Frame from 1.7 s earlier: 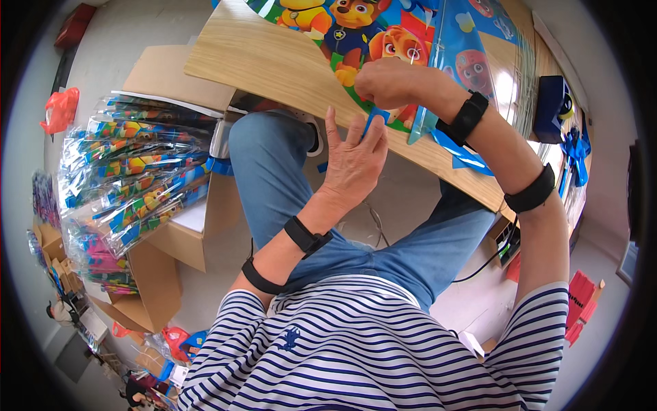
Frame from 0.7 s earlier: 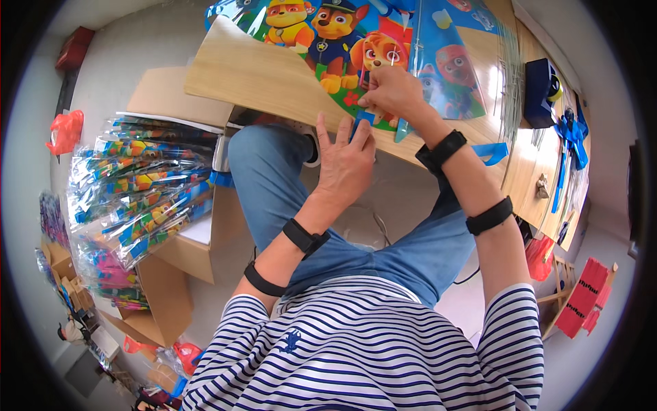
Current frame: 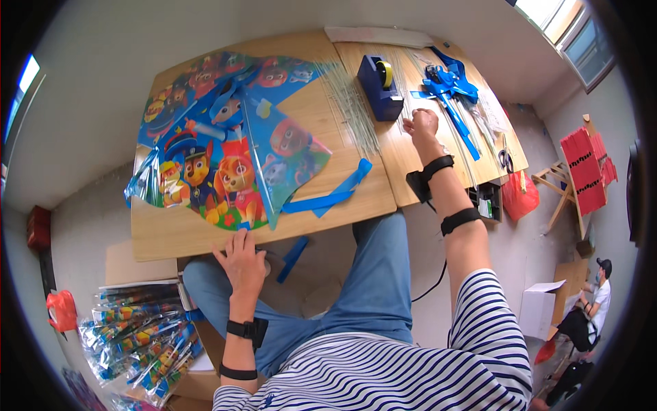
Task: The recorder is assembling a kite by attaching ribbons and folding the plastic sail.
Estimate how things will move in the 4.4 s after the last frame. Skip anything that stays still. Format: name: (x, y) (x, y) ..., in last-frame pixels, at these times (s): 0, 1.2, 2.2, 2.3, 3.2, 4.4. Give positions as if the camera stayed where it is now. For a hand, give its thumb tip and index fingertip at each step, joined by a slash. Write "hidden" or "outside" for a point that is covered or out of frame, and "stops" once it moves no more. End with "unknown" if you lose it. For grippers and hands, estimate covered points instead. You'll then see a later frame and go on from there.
blue tail ribbon: (244, 228) hidden (236, 234) (237, 234) (258, 223) (266, 223)
right hand: (413, 111)/(413, 109) (398, 109)/(395, 115) (392, 112)/(390, 113) (393, 111)/(390, 112) (267, 181)/(273, 179) (251, 214)/(252, 213)

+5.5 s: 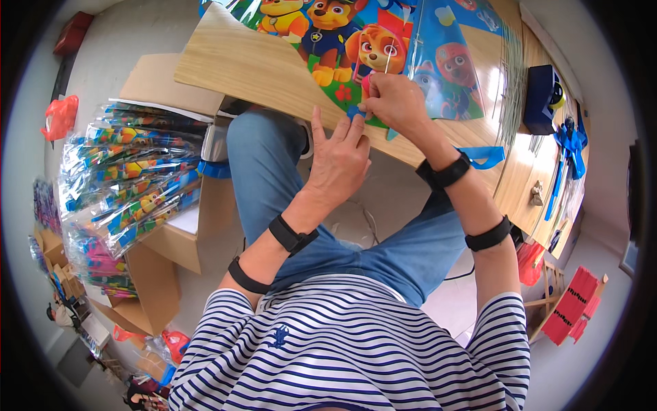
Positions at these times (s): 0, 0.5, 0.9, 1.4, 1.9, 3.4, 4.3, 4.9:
blue tail ribbon: (355, 114) (352, 118) (350, 123) (330, 103) stops
blue tail ribbon: outside outside outside outside outside (293, 85) (256, 89) (241, 80)
blue wing ribbon: (480, 156) (480, 156) (480, 156) (480, 156) (480, 156) (480, 156) (494, 91) (475, 115)
left hand: (364, 163)/(359, 145) (353, 177)/(351, 162) (349, 176)/(348, 161) (348, 117)/(352, 90) (342, 117)/(346, 90) (153, 108)/(149, 97) (330, 75)/(326, 54) (322, 69)/(319, 51)
right hand: (367, 105)/(379, 100) (358, 103)/(376, 103) (353, 100)/(372, 99) (390, 104)/(401, 97) (383, 101)/(389, 91) (385, 131)/(390, 119) (571, 137)/(574, 132) (442, 123)/(448, 106)

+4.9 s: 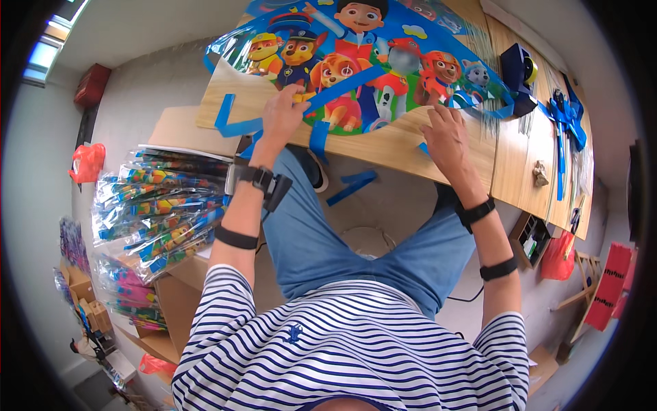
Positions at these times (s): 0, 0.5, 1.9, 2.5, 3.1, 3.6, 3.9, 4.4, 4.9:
blue tail ribbon: (251, 125) (338, 155) (368, 206) (352, 155) (358, 173) stops
left hand: (308, 105)/(303, 90) (398, 208)/(394, 201) (360, 159)/(367, 159) (342, 160)/(342, 152) (341, 162)/(347, 140) (341, 160)/(345, 140) (343, 161)/(345, 140) stops
right hand: (419, 128)/(421, 111) (369, 140)/(353, 166) (369, 192)/(361, 185) (342, 180)/(338, 186) (332, 185)/(327, 188) (334, 182)/(328, 187) (336, 183)/(330, 188) stops

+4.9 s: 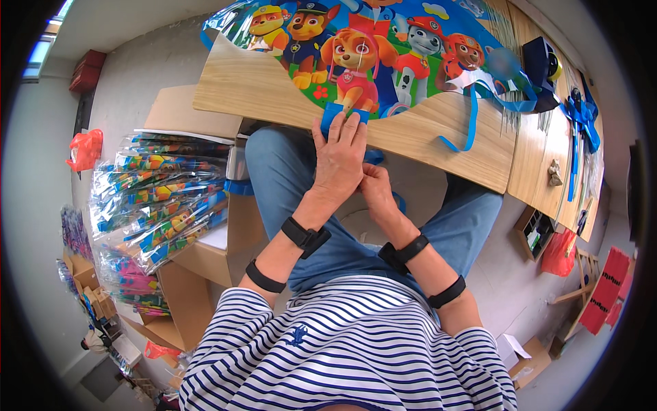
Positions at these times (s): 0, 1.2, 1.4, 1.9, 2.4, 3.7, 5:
blue tail ribbon: (372, 157) (369, 161) (371, 160) (372, 159) (373, 159) (372, 158) (381, 177)
left hand: (360, 149)/(361, 124) (358, 149)/(362, 125) (358, 148)/(362, 123) (363, 156)/(364, 131) (364, 161)/(362, 129) (362, 160)/(364, 130) (358, 163)/(355, 132)
right hand: (351, 169)/(344, 176) (375, 143)/(380, 140) (368, 107)/(372, 104) (367, 110)/(371, 106) (369, 108)/(372, 107) (369, 112)/(373, 109) (509, 87)/(508, 89)

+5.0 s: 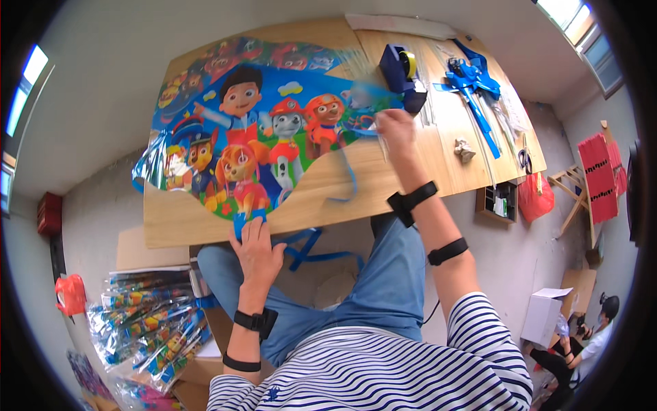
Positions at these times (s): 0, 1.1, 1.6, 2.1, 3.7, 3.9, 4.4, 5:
blue tail ribbon: (305, 250) (313, 247) (312, 246) (297, 249) (302, 265) (302, 265) (307, 267) (312, 265)
right hand: (374, 114)/(376, 115) (423, 113)/(420, 116) (418, 105)/(417, 106) (404, 103)/(403, 106) (264, 201)/(264, 198) (266, 201)/(265, 199) (261, 198)/(260, 185) (260, 194)/(266, 184)

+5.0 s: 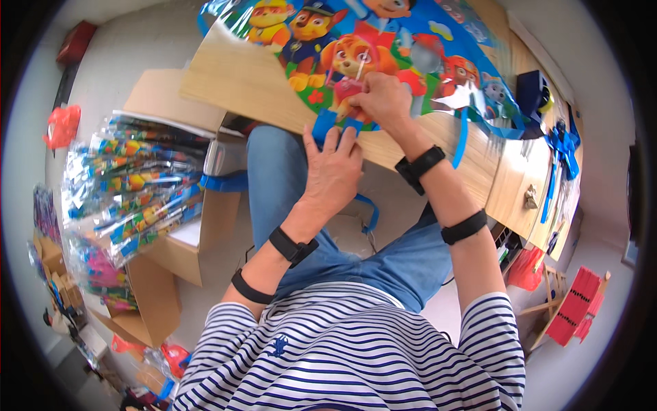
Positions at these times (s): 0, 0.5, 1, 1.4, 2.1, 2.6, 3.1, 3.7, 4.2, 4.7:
blue tail ribbon: (370, 209) (370, 185) (374, 187) (375, 189) (374, 188) (363, 195) (362, 204) stops
left hand: (358, 172)/(354, 148) (340, 171)/(340, 141) (335, 170)/(335, 140) (333, 169)/(334, 139) (337, 169)/(336, 139) (352, 175)/(353, 143) (354, 188)/(348, 172) (364, 181)/(359, 161) (363, 175)/(357, 158) (365, 174)/(360, 155)
right hand: (354, 103)/(366, 98) (541, 132)/(539, 135) (534, 114)/(532, 119) (523, 137)/(516, 139) (521, 126)/(522, 126) (485, 112)/(483, 111) (364, 121)/(365, 115) (368, 121)/(360, 118) (364, 118)/(356, 117) (364, 96)/(376, 87)

